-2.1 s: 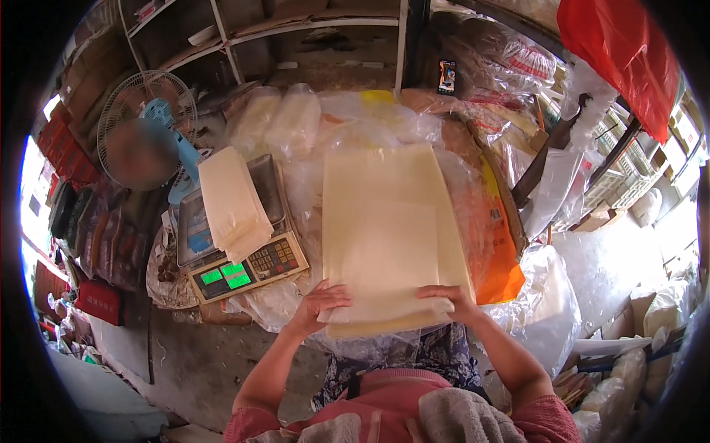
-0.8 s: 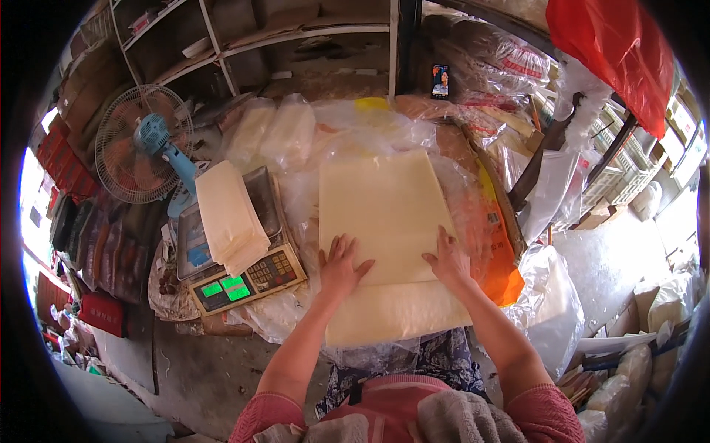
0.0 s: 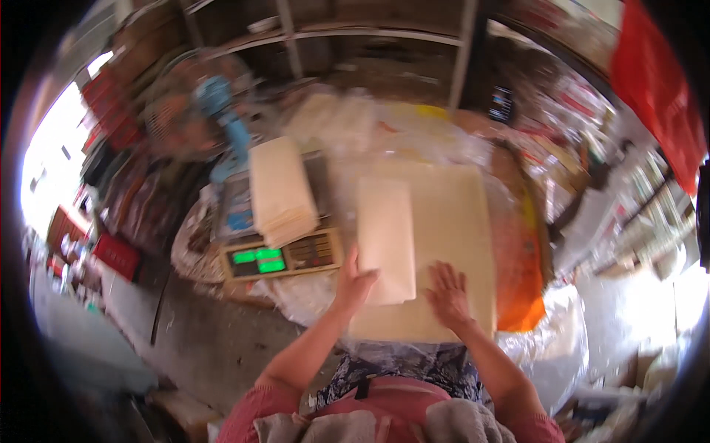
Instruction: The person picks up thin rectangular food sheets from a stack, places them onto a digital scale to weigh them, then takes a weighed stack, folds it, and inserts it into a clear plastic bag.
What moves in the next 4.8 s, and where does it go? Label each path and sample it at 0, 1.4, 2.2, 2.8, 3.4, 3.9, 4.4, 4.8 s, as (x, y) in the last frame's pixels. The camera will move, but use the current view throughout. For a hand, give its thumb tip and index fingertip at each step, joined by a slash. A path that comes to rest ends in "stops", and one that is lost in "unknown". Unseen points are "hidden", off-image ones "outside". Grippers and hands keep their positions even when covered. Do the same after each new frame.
thin pale yellow food sheet: (385, 240) (289, 193) (281, 180) stops
thin pale yellow food sheet: (438, 246) (438, 246) (438, 246) (426, 249) (427, 250) (430, 246) (438, 229) (424, 278)
left hand: (378, 273)/(366, 236) (311, 177)/(293, 162) (369, 333)/(350, 299) (370, 333)/(355, 299) (361, 318)/(356, 300) (398, 320)/(401, 296) (397, 312)/(390, 279) (357, 303)/(367, 299)
right hand: (427, 291)/(433, 268) (431, 296)/(436, 272) (394, 331)/(391, 324) (395, 316)/(395, 311) (388, 317)/(391, 313) (407, 321)/(407, 294) (452, 302)/(439, 285) (502, 306)/(493, 293)

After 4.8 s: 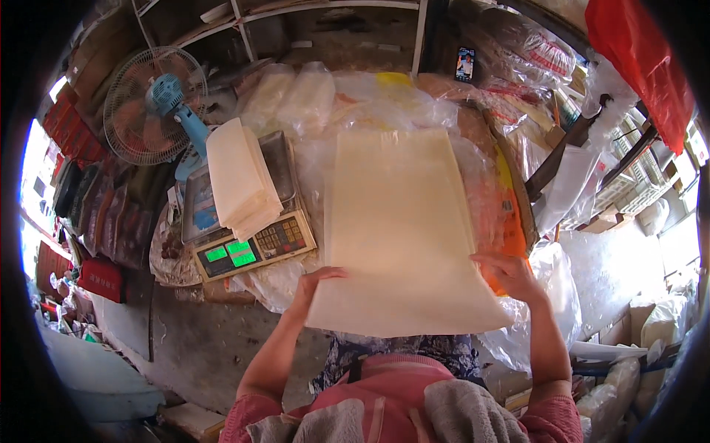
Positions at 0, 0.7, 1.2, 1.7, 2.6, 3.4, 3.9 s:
thin pale yellow food sheet: (402, 249) (401, 222) (395, 219) (394, 239) (400, 227) (405, 230) (360, 200)
left hand: (335, 285)/(345, 279) (376, 269)/(367, 242) (334, 258)/(333, 246) (343, 268)/(321, 237) (355, 260)/(350, 239) (387, 234)/(377, 211) (351, 250)/(321, 207)
right hand: (487, 271)/(476, 259) (460, 243)/(468, 233) (420, 252)/(419, 230) (437, 285)/(426, 272) (445, 278)/(440, 248) (434, 235)/(442, 210) (398, 241)/(400, 215)

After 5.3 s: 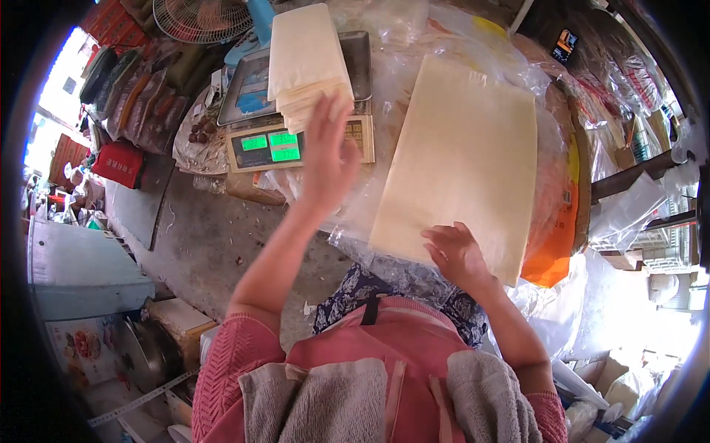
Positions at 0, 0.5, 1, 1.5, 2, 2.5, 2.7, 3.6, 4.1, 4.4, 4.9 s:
thin pale yellow food sheet: (464, 166) (464, 166) (464, 166) (464, 166) (464, 166) (471, 162) (471, 162) (621, 94) (471, 161) (473, 186) (464, 174)
left hand: (347, 140)/(350, 104) (387, 216)/(382, 187) (384, 209)/(387, 194) (366, 214)/(370, 212) (358, 216)/(362, 212) (382, 225)/(390, 220) (435, 235)/(440, 219) (436, 237)/(433, 198) (400, 196)/(410, 190) (386, 202)/(384, 199) (424, 200)/(425, 170)
right hand: (430, 248)/(428, 236) (415, 244)/(418, 242) (420, 246)/(423, 239) (447, 231)/(449, 230) (418, 236)/(420, 235) (461, 221)/(467, 205) (436, 246)/(446, 211) (669, 180)/(667, 174) (492, 259)/(486, 239) (575, 298)/(559, 261) (517, 204)/(525, 195)

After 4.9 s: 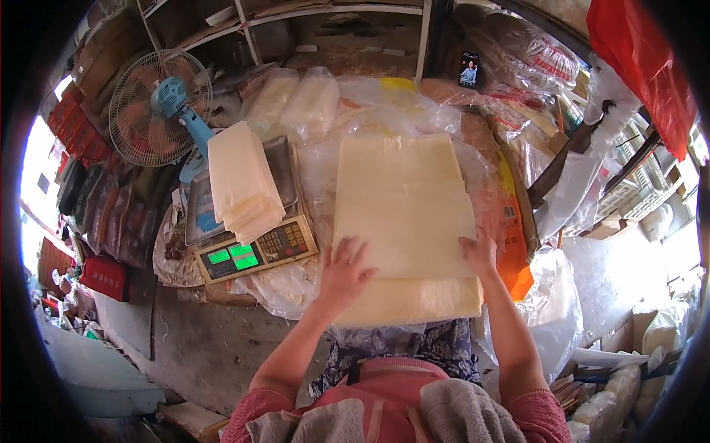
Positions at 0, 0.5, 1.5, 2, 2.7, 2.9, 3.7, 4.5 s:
thin pale yellow food sheet: (405, 233) (403, 236) (400, 237) (402, 236) (404, 237) (401, 235) (242, 167) (245, 173)
left hand: (372, 269)/(365, 244) (364, 281)/(364, 257) (359, 264)/(345, 234) (356, 272)/(362, 250) (387, 242)/(375, 215) (383, 243)/(371, 213) (226, 174)/(215, 154) (258, 147)/(239, 133)
right hand: (463, 240)/(469, 229) (430, 266)/(431, 244) (439, 266)/(444, 264) (433, 286)/(435, 246) (429, 242)/(435, 215) (423, 246)/(428, 221) (406, 289)/(404, 266) (389, 304)/(384, 292)

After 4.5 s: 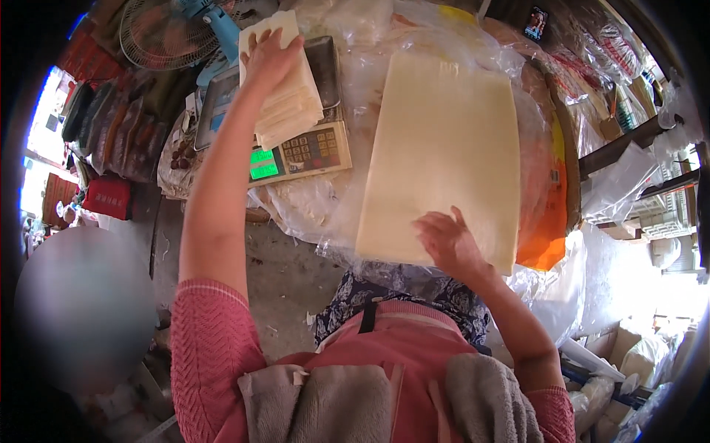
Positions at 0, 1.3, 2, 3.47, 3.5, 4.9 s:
thin pale yellow food sheet: (446, 158) (496, 106) (449, 167) (442, 178) (442, 176) (457, 164)
left hand: (301, 42)/(279, 27) (423, 227)/(413, 188) (415, 204)/(411, 169) (400, 196)/(391, 169) (404, 191)/(394, 160) (434, 180)/(422, 153)
right hand: (422, 241)/(420, 227) (520, 205)/(505, 183) (479, 146)/(487, 143) (477, 211)/(481, 205) (477, 207)/(482, 200) (496, 180)/(504, 162)

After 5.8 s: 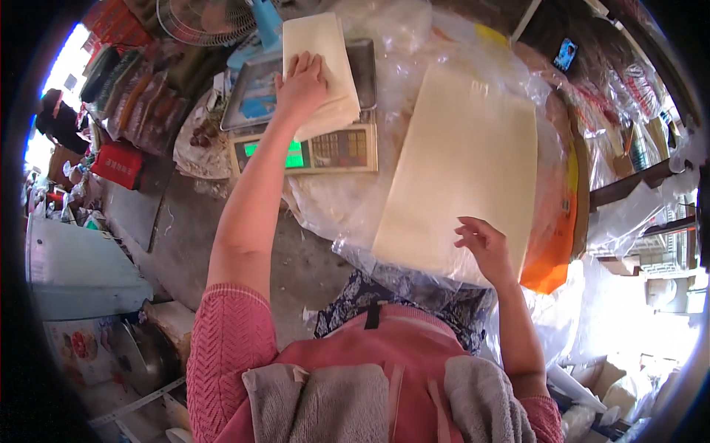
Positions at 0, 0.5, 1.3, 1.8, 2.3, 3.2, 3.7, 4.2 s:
thin pale yellow food sheet: (464, 172) (464, 172) (540, 112) (486, 186) (482, 204) (459, 194) (445, 214) (462, 207)
left hand: (319, 78)/(309, 51) (360, 105)/(351, 84) (457, 233)/(452, 193) (425, 205)/(437, 175) (397, 244)/(397, 235) (385, 221)/(395, 209) (389, 229)/(397, 204) (422, 239)/(425, 199)
right hand: (463, 232)/(461, 221) (423, 260)/(423, 257) (600, 138)/(595, 122) (478, 280)/(476, 271) (565, 307)/(568, 278) (476, 232)/(486, 208) (477, 275)/(474, 258) (479, 235)/(510, 206)

